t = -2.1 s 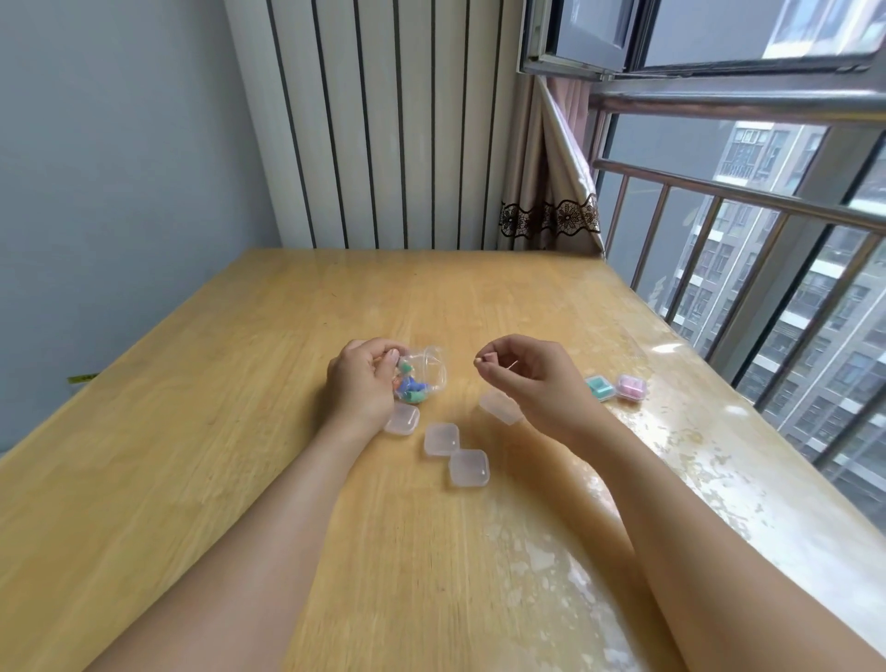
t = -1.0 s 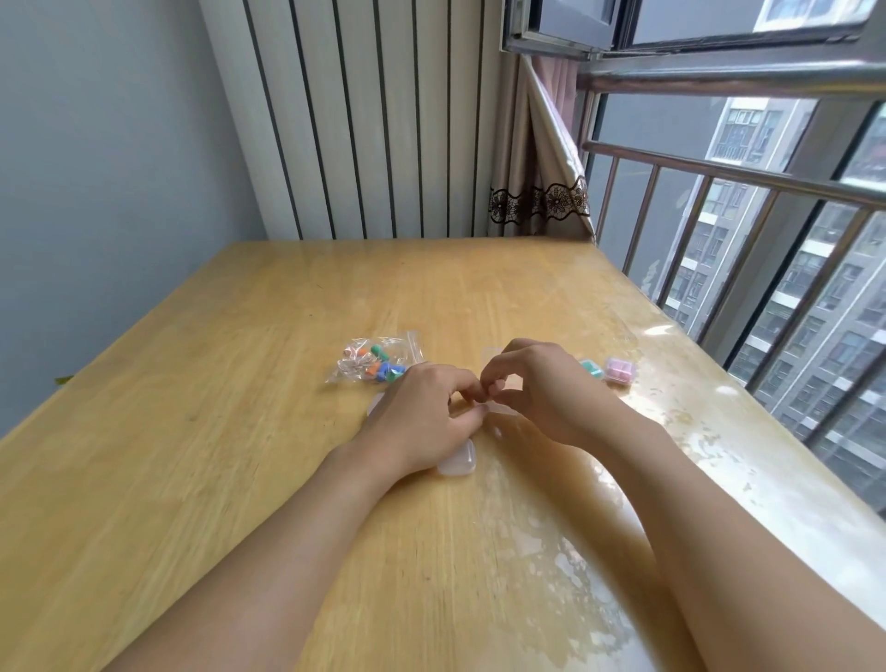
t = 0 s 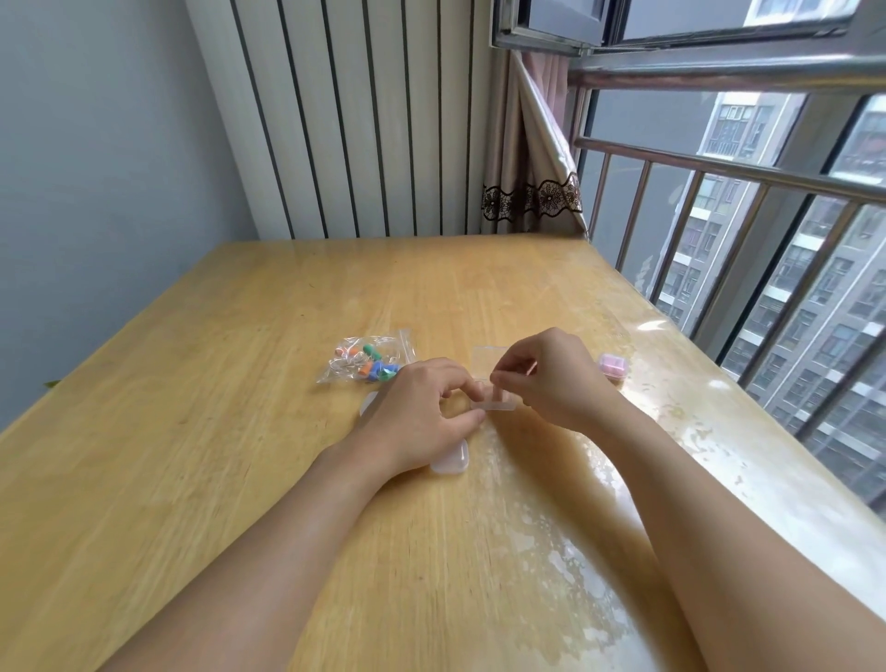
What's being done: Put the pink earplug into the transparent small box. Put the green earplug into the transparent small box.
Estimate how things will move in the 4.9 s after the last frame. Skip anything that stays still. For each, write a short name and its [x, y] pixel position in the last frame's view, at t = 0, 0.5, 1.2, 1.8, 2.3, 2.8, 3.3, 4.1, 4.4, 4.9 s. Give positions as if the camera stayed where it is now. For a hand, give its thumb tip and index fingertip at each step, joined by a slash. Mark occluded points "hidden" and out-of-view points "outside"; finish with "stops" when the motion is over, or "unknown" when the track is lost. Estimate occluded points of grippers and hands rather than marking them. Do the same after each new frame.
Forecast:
clear plastic bag of earplugs: [368, 359] [368, 359] [368, 359] [368, 359] [368, 359] [368, 359] [368, 359] [429, 370] [415, 368] [413, 361]
small transparent box: [494, 398] [493, 401] [484, 403] [480, 385] [474, 352] [477, 354] [500, 364] stops
pink earplugs: [491, 392] [492, 392] [485, 401] [480, 386] [475, 353] [474, 356] [495, 367] hidden hidden hidden
blue earplugs: [382, 371] [382, 371] [382, 371] [382, 371] hidden hidden hidden [429, 379] [423, 382] [419, 373]
left hand: [484, 412]/[484, 400] [486, 414]/[489, 393] [490, 411]/[464, 336] [486, 392]/[477, 360] [466, 358]/[466, 336] [464, 361]/[468, 351] [453, 355]/[450, 324] [432, 376]/[418, 333] [362, 346]/[367, 337] [359, 330]/[370, 320]
right hand: [500, 375]/[499, 381] [492, 392]/[505, 391] [509, 397]/[489, 361] [489, 402]/[474, 366] [477, 364]/[469, 338] [473, 364]/[467, 345] [501, 378]/[507, 364] [470, 376]/[465, 368] [455, 365]/[461, 336] [482, 377]/[473, 378]

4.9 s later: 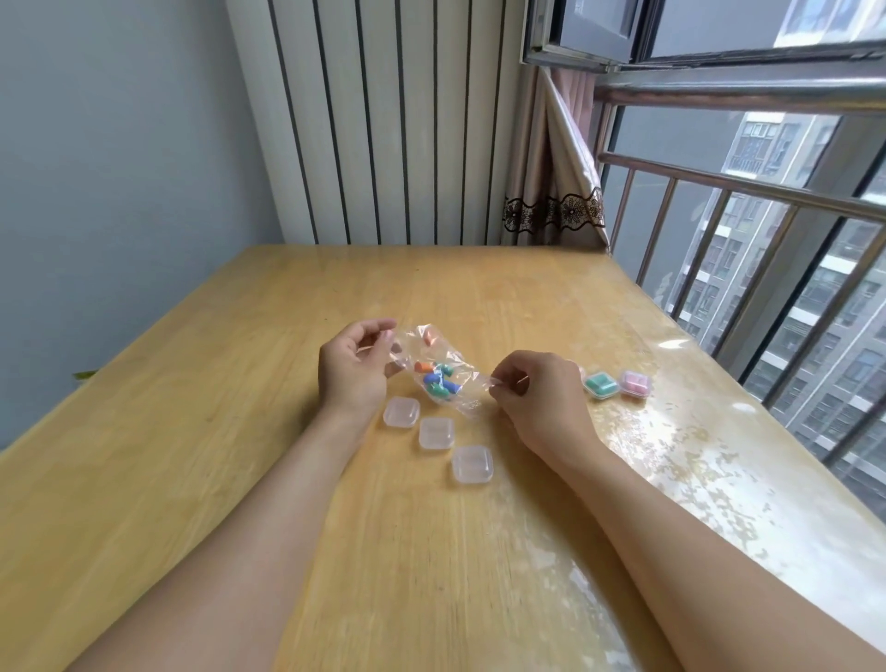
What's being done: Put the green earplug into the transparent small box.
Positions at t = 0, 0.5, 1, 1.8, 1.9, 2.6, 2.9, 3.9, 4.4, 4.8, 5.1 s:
clear plastic bag of earplugs: [436, 370] [435, 383] [435, 391] [435, 390] [436, 390] [440, 375] [452, 376] [452, 382] [470, 396] [464, 396] [463, 392]
blue earplugs: [442, 382] [444, 395] [441, 402] [433, 405] [435, 404] hidden hidden hidden hidden [476, 405] [477, 401]
left hand: [384, 337]/[395, 328] [397, 321]/[399, 345] [411, 345]/[422, 353] [394, 344]/[408, 361] [387, 344]/[402, 359] [411, 347]/[416, 363] [425, 363]/[419, 356] [417, 360]/[404, 356] [481, 410]/[476, 367] [449, 399]/[459, 371] [453, 404]/[460, 371]
right hand: [504, 389]/[495, 389] [503, 402]/[485, 398] [499, 408]/[480, 402] [457, 386]/[459, 418] [465, 389]/[462, 419] [471, 386]/[456, 387] [469, 387]/[441, 362] [459, 386]/[463, 380] [475, 420]/[462, 410] [458, 411]/[461, 395] [455, 416]/[467, 392]

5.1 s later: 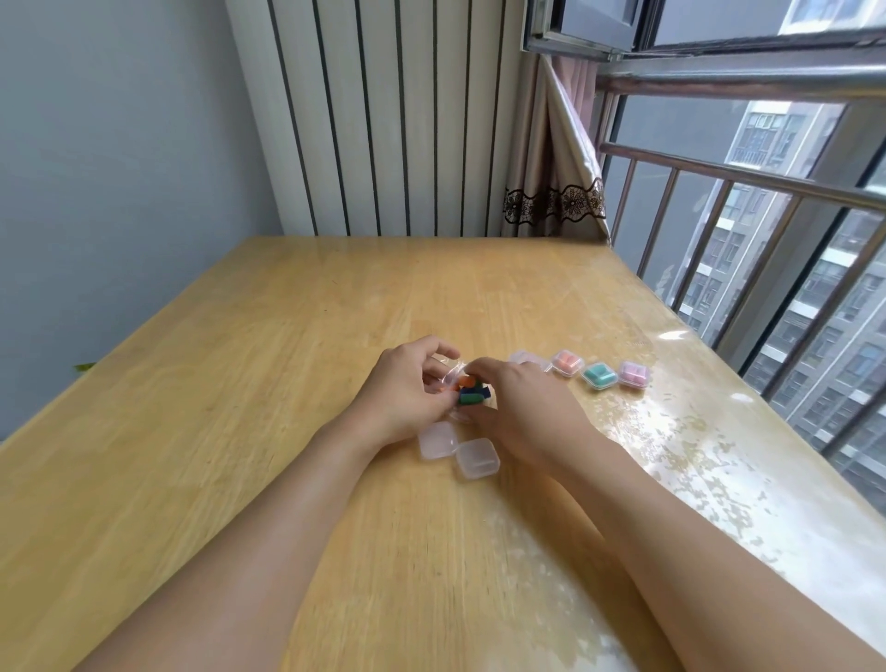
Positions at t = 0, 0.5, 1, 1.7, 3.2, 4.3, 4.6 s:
small transparent box: [478, 459] [478, 459] [478, 459] [478, 459] [490, 358] [489, 426] [489, 426]
blue earplugs: [476, 391] [464, 388] [470, 382] [472, 371] hidden hidden [475, 371]
left hand: [452, 394]/[459, 361] [444, 393]/[457, 366] [459, 391]/[462, 361] [469, 390]/[465, 357] [502, 368]/[495, 334] [493, 401]/[488, 378] [464, 376]/[457, 333]
right hand: [454, 405]/[466, 383] [467, 404]/[467, 377] [466, 386]/[461, 371] [478, 385]/[474, 358] [493, 362]/[497, 349] [525, 397]/[521, 392] [484, 386]/[494, 366]

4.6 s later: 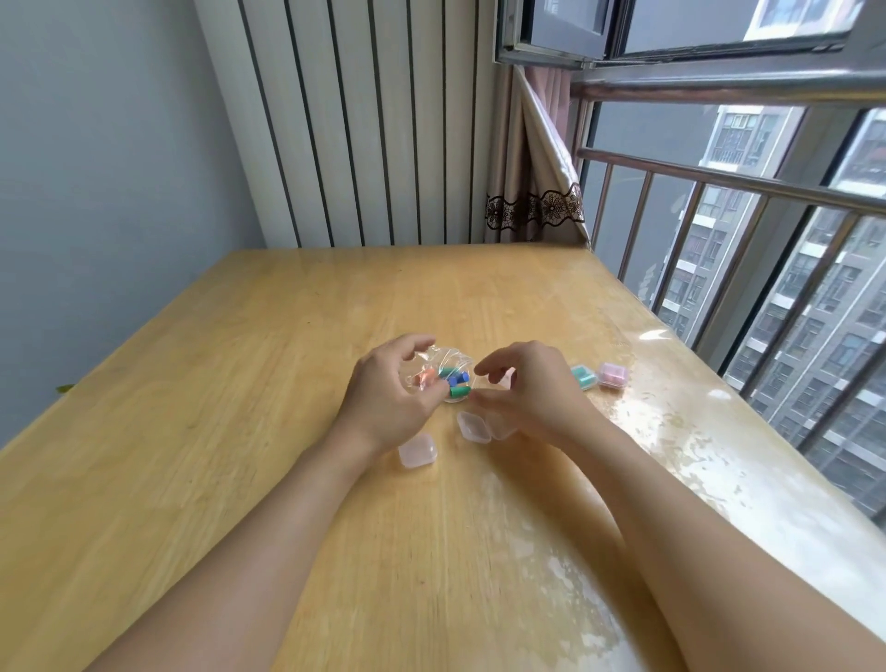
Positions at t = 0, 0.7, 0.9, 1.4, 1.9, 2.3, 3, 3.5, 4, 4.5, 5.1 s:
clear plastic bag of earplugs: [439, 374] [434, 368] [430, 366] [429, 370] [429, 370] [424, 371] [415, 365] stops
green earplugs: [460, 391] [464, 382] [467, 384] [458, 388] [456, 385] [457, 384] [477, 403] [477, 430] [481, 428] [480, 423] [481, 421]
blue earplugs: [457, 378] [451, 375] [449, 379] [443, 383] [440, 383] [438, 383] hidden hidden hidden hidden [440, 373]
left hand: [445, 383]/[437, 341] [447, 380]/[460, 374] [440, 381]/[456, 375] [446, 390]/[444, 387] [442, 389]/[445, 381] [441, 391]/[446, 382] [452, 428]/[464, 414] [493, 446]/[479, 439] [486, 442]/[472, 440] [480, 441]/[481, 432] [479, 441]/[478, 434]
right hand: [466, 392]/[476, 372] [467, 386]/[460, 377] [454, 388]/[451, 385] [455, 392]/[454, 375] [453, 395]/[462, 384] [458, 398]/[455, 384] [491, 408]/[471, 403] [480, 430]/[466, 422] [489, 413]/[476, 407] [494, 420]/[480, 413] [504, 400]/[501, 389]

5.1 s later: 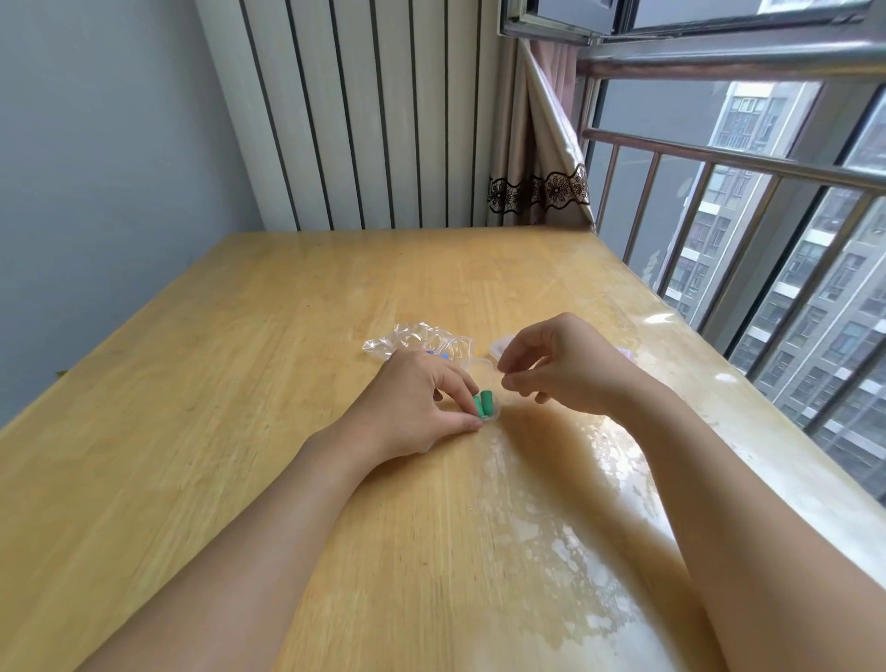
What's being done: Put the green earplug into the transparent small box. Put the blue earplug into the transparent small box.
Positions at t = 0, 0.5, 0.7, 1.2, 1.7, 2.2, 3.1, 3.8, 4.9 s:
clear plastic bag of earplugs: [419, 342] [419, 342] [419, 342] [419, 342] [419, 342] [419, 342] [432, 349] [437, 347] [439, 339]
small transparent box: [485, 409] [488, 411] [485, 408] [485, 405] [477, 389] [473, 380] [512, 367] hidden [514, 360]
small transparent box: [423, 436] [423, 436] [423, 436] [423, 436] [423, 436] [423, 436] [423, 436] [423, 436] [409, 412]
green earplugs: [485, 403] [489, 409] [484, 405] [487, 405] [478, 388] [473, 379] [512, 367] hidden [516, 360]
left hand: [482, 424]/[481, 417] [484, 409]/[486, 402] [480, 409]/[486, 391] [496, 431]/[477, 351] [491, 394]/[476, 348] [469, 392]/[474, 350] [439, 366]/[408, 327] [426, 369]/[442, 367] [431, 432]/[426, 377]
right hand: [508, 383]/[505, 372] [484, 393]/[493, 384] [485, 386]/[491, 383] [497, 378]/[491, 369] [489, 422]/[462, 384] [472, 389]/[466, 373] [514, 377]/[515, 376] [445, 368]/[449, 369] [424, 431]/[420, 397]

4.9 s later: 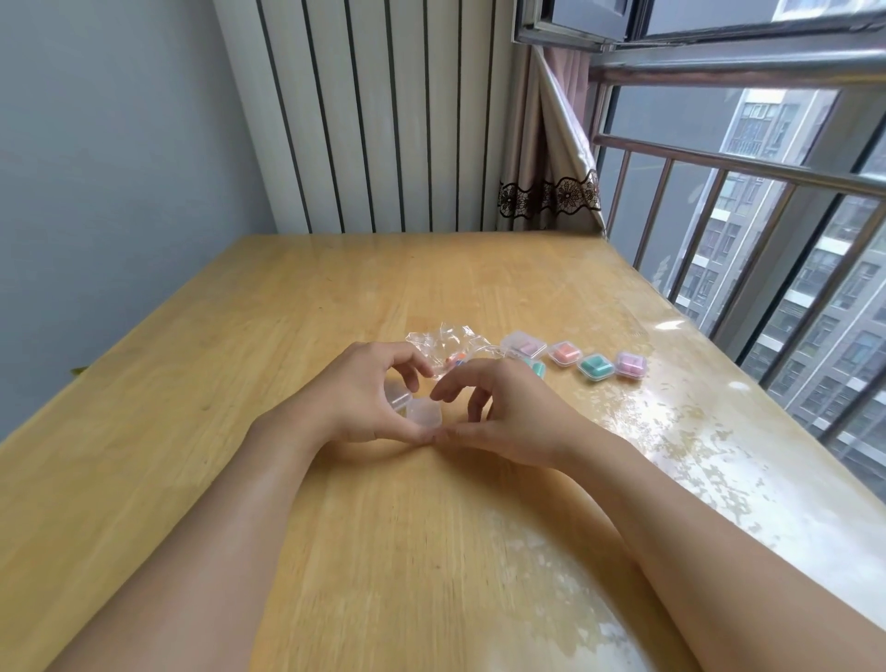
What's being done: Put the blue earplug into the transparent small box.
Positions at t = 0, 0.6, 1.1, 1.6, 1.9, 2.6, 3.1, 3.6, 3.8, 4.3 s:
small transparent box: [422, 414] [450, 361] [462, 371] [468, 420] [468, 411] [468, 411] [468, 411] [468, 411] [468, 411] [463, 417]
blue earplugs: hidden hidden hidden [468, 367] [468, 367] [466, 368] [467, 374] [478, 343] [472, 385] [467, 402]
left hand: [443, 435]/[439, 380] [454, 381]/[454, 344] [469, 385]/[471, 355] [464, 423]/[469, 415] [466, 381]/[455, 378] [462, 391]/[463, 353] [461, 382]/[455, 330] [452, 369]/[454, 332] [439, 354]/[445, 329] [474, 421]/[460, 416]
right hand: [436, 434]/[433, 400] [464, 374]/[461, 361] [479, 380]/[457, 373] [501, 416]/[499, 412] [498, 364]/[485, 358] [461, 373]/[460, 373] [463, 381]/[452, 377] [471, 352]/[468, 340] [474, 396]/[473, 391] [467, 415]/[467, 405]

